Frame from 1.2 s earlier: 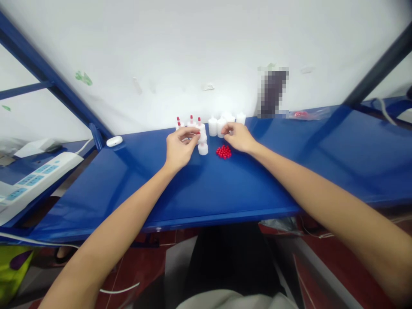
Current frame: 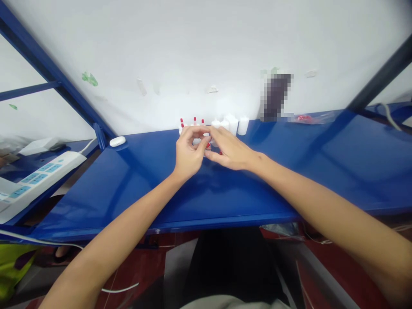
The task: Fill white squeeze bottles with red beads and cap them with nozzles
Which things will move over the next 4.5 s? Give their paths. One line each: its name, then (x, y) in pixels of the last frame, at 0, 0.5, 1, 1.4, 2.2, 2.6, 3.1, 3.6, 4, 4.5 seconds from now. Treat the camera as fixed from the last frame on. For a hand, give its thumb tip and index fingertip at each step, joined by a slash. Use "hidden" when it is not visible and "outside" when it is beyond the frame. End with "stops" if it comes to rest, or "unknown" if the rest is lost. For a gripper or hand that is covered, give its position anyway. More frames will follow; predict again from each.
white nozzle cap with red tip: (206, 146) (206, 146) (206, 147) (206, 147) (206, 147) (206, 147) (204, 151) (203, 156) stops
white nozzle cap with red tip: (207, 137) hidden hidden hidden (205, 136) (198, 138) (202, 140) (203, 146) (202, 148) (202, 149)
left hand: (213, 137)/(208, 132) (214, 137)/(206, 138) (208, 137)/(197, 151) (217, 145)/(201, 158) (198, 137)/(196, 149) (197, 134)/(193, 146) (196, 138)/(190, 147) (199, 143)/(190, 151) (199, 145)/(188, 150) (197, 141)/(189, 150)
right hand: (206, 153)/(198, 135) (207, 150)/(194, 125) (222, 140)/(218, 146) (218, 151)/(202, 142) (213, 149)/(204, 132) (217, 143)/(213, 138) (206, 151)/(207, 147) (203, 157)/(210, 156) (203, 159)/(210, 158) (223, 139)/(218, 143)

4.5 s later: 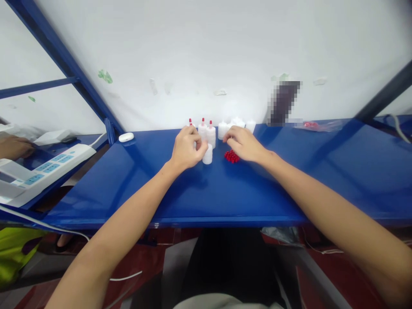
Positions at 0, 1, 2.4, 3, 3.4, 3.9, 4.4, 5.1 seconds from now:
white nozzle cap with red tip: (208, 155) (206, 144) stops
white nozzle cap with red tip: (208, 149) (205, 140) stops
white nozzle cap with red tip: hidden hidden hidden (221, 143) (223, 145) (208, 140) (192, 134) (204, 135)
left hand: (204, 141)/(197, 149) (219, 160)/(215, 163) (227, 165)/(219, 166) (218, 143)/(216, 142) (219, 145)/(220, 143) (217, 148)/(223, 146) (200, 128)/(199, 125) (206, 131)/(208, 127)
right hand: (230, 140)/(224, 145) (232, 124)/(226, 123) (228, 131)/(219, 126) (218, 146)/(210, 144) (215, 151)/(213, 139) (215, 147)/(212, 148) (254, 118)/(249, 121) (249, 124)/(252, 121)

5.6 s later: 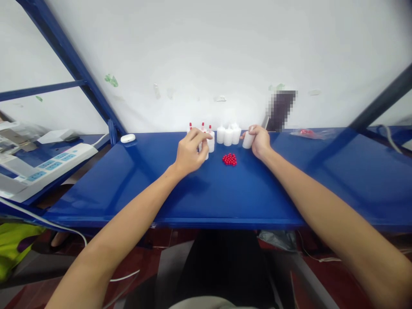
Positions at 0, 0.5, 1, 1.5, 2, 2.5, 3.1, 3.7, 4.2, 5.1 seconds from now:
stack of white nozzle caps: (248, 140) (245, 143) (237, 139) (236, 138) (236, 137) (236, 138) (235, 138) (227, 143) (229, 143) (224, 148)
left hand: (205, 141)/(212, 140) (228, 165)/(231, 167) (222, 163)/(224, 166) (225, 163)/(230, 164) (226, 165)/(232, 166) (226, 166)/(230, 168) (225, 172)/(228, 173) (228, 177)/(229, 179) (214, 163)/(220, 166) (219, 145)/(220, 145)
right hand: (250, 131)/(252, 131) (244, 129)/(247, 133) (233, 140)/(233, 141) (231, 139)/(230, 142) (230, 136)/(230, 142) (230, 138)/(229, 142) (229, 139)/(230, 144) (225, 145)/(229, 150) (226, 146)/(227, 150) (217, 152)/(221, 151)

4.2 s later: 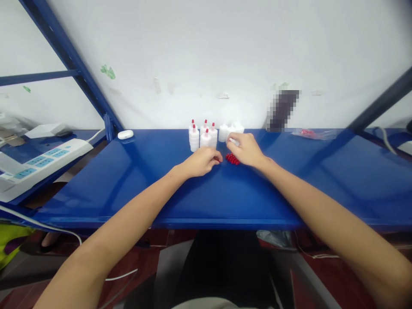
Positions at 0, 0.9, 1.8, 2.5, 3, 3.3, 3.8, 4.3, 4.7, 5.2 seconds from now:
stack of white nozzle caps: (234, 142) (230, 147) hidden hidden (241, 142) (239, 143) (239, 144) (235, 143) (233, 141) (226, 145)
white nozzle cap with red tip: hidden hidden hidden (223, 139) (207, 153) stops
left hand: (216, 161)/(222, 164) (223, 143)/(224, 143) (221, 151)/(228, 150) (217, 140)/(217, 138) (205, 147)/(208, 144) (209, 145)/(212, 143) (216, 146)/(220, 144) (228, 162)/(237, 156) (223, 146)/(225, 137) (221, 143)/(224, 134)
right hand: (229, 144)/(230, 148) (221, 151)/(224, 149) (219, 149)/(222, 154) (234, 132)/(229, 139) (243, 119)/(237, 134) (241, 119)/(235, 132) (239, 132)/(234, 132) (233, 135)/(234, 131) (227, 132)/(228, 130) (221, 149)/(216, 144)

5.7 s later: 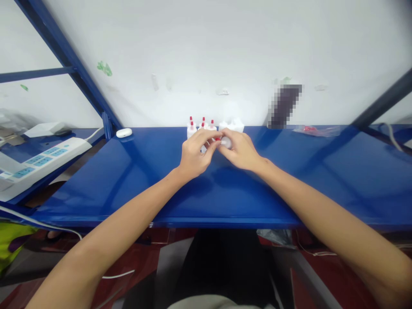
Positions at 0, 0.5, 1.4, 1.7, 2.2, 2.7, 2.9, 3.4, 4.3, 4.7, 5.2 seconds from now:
stack of white nozzle caps: (226, 142) (226, 144) (230, 139) (231, 137) (233, 132) (226, 146) (226, 148) hidden hidden (236, 141) (230, 136)
white nozzle cap with red tip: hidden hidden hidden (213, 133) (207, 146) hidden hidden hidden hidden (208, 148) (208, 148)
left hand: (220, 141)/(222, 138) (221, 145)/(223, 141) (220, 145)/(223, 144) (206, 136)/(209, 135) (203, 143)/(208, 142) (215, 143)/(220, 140) (217, 143)/(222, 142) (219, 145)/(224, 145) (219, 153)/(223, 148) (208, 132)/(203, 134) (206, 137)/(207, 134)
right hand: (219, 146)/(214, 140) (219, 147)/(218, 145) (216, 143)/(219, 149) (227, 141)/(222, 133) (228, 138)/(224, 132) (224, 151)/(216, 148) (223, 154)/(215, 151) (220, 151)/(214, 155) (218, 146)/(228, 156) (230, 129)/(231, 133) (227, 139)/(222, 137)

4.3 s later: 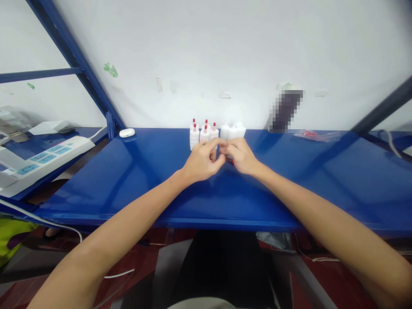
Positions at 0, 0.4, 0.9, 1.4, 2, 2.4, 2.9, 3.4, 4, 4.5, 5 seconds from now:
stack of white nozzle caps: hidden (238, 143) (232, 139) (242, 135) (247, 137) (246, 139) (234, 137) (237, 141) (230, 146) stops
white nozzle cap with red tip: hidden (214, 135) (210, 141) (212, 145) (211, 144) (211, 144) (211, 144) (211, 144) hidden hidden hidden
left hand: (221, 154)/(226, 150) (211, 134)/(206, 136) (208, 139)/(210, 136) (215, 147)/(217, 142) (224, 161)/(230, 155) (225, 160)/(231, 158) (223, 162)/(224, 163) (226, 157)/(226, 156) (224, 147)/(223, 146) (222, 150)/(225, 149) (219, 150)/(226, 148)
right hand: (221, 149)/(230, 159) (232, 131)/(233, 136) (229, 141)/(224, 140) (239, 129)/(241, 142) (243, 128)/(241, 134) (245, 132)/(242, 133) (235, 138)/(232, 132) (233, 140)/(227, 139) (224, 149)/(222, 149) (222, 152)/(221, 154) (220, 147)/(219, 154)

